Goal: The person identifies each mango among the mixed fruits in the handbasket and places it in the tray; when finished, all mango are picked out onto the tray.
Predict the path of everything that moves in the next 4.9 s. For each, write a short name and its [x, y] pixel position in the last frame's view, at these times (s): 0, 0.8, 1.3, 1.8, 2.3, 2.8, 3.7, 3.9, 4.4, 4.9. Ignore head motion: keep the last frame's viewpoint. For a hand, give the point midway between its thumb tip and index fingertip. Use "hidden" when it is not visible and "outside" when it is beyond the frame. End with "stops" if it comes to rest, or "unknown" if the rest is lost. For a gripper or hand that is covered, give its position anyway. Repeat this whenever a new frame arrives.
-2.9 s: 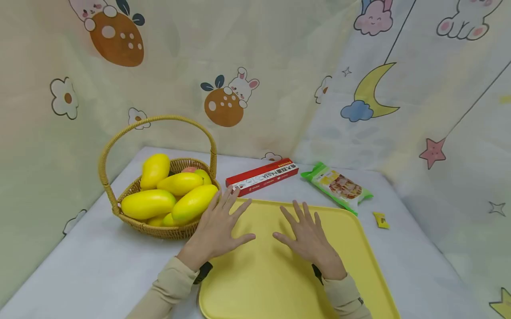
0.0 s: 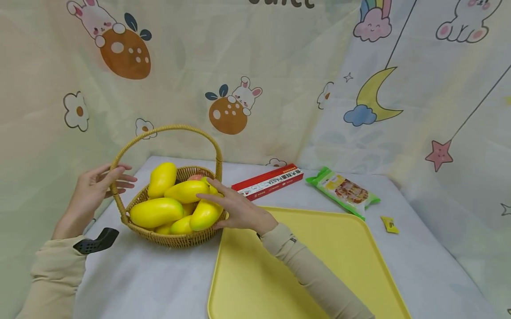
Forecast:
yellow mango: [207, 213] [214, 207] [245, 212] [242, 217] [237, 222] [239, 227] [237, 230] stops
right hand: [207, 215] [215, 209] [247, 213] [243, 218] [239, 220] [242, 226] [212, 198] [197, 194] [180, 197] [178, 200]

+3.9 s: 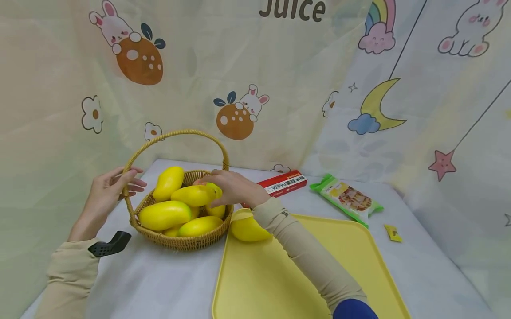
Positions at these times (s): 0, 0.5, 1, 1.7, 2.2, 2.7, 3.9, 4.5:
yellow mango: [192, 196] [189, 196] [185, 196] [194, 194] [228, 189] [262, 195] [274, 217] [274, 217]
right hand: [204, 197] [188, 200] [185, 202] [192, 197] [226, 192] [261, 198] [273, 219] [272, 220]

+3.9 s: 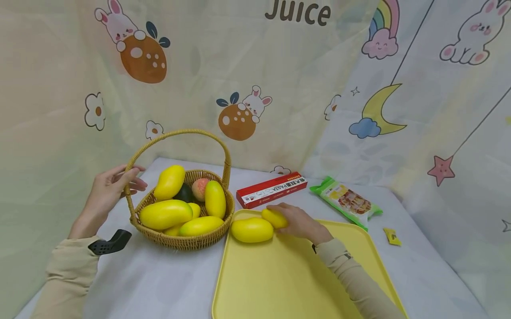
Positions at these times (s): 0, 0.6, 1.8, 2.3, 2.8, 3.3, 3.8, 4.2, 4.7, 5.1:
yellow mango: [275, 218] [276, 218] [284, 224] stops
yellow mango: [166, 214] [166, 214] [166, 214] [166, 214] [166, 214] [162, 215] [161, 217] [161, 217] [161, 214] [188, 206]
right hand: [273, 221] [272, 221] [240, 205] [197, 206] [166, 211] [161, 215] [158, 218] [158, 218] [158, 217] [187, 207]

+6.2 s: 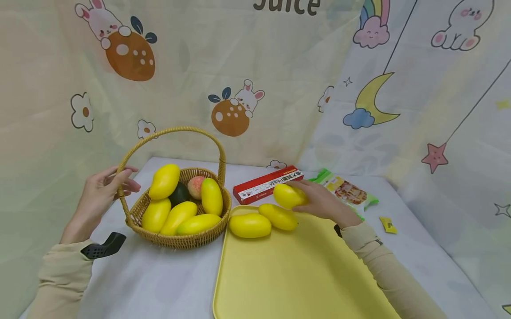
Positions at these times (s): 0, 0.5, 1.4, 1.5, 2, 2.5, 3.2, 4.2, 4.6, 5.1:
yellow mango: [291, 196] [302, 203] [298, 214] [299, 214] [299, 214] [303, 217] stops
right hand: [291, 198] [303, 204] [299, 214] [299, 214] [296, 210] [261, 202] [207, 212] [194, 225] stops

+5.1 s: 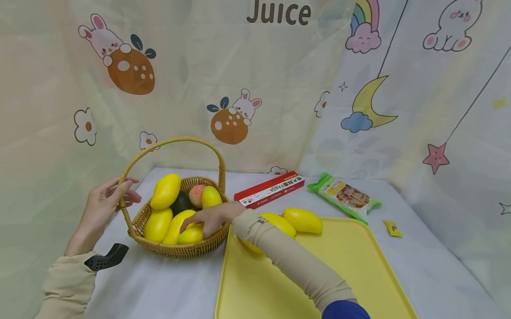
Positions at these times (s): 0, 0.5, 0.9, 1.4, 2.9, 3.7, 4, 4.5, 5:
yellow mango: [194, 233] [193, 233] [192, 233] [192, 232] [285, 201] [329, 213] [328, 218] [327, 222] [332, 227]
right hand: [194, 237] [193, 238] [190, 235] [191, 236] [286, 202] [332, 213] [331, 219] [327, 221] [313, 210]

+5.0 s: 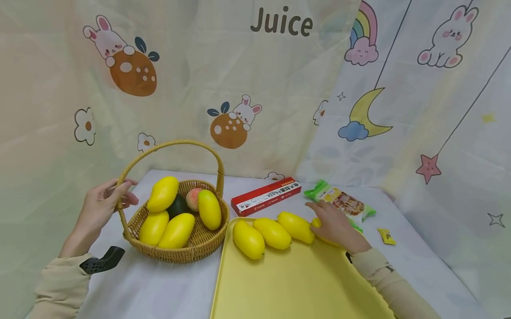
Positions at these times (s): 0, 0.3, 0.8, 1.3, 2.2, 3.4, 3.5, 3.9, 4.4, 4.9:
yellow mango: [209, 210] [209, 210] [209, 210] [209, 210] [205, 214] [196, 211] [196, 210] [198, 205] [220, 221] [235, 243]
right hand: [310, 216] [287, 208] [235, 204] [205, 199] [196, 211] [194, 212] [193, 211] [195, 207] [217, 222] [230, 244]

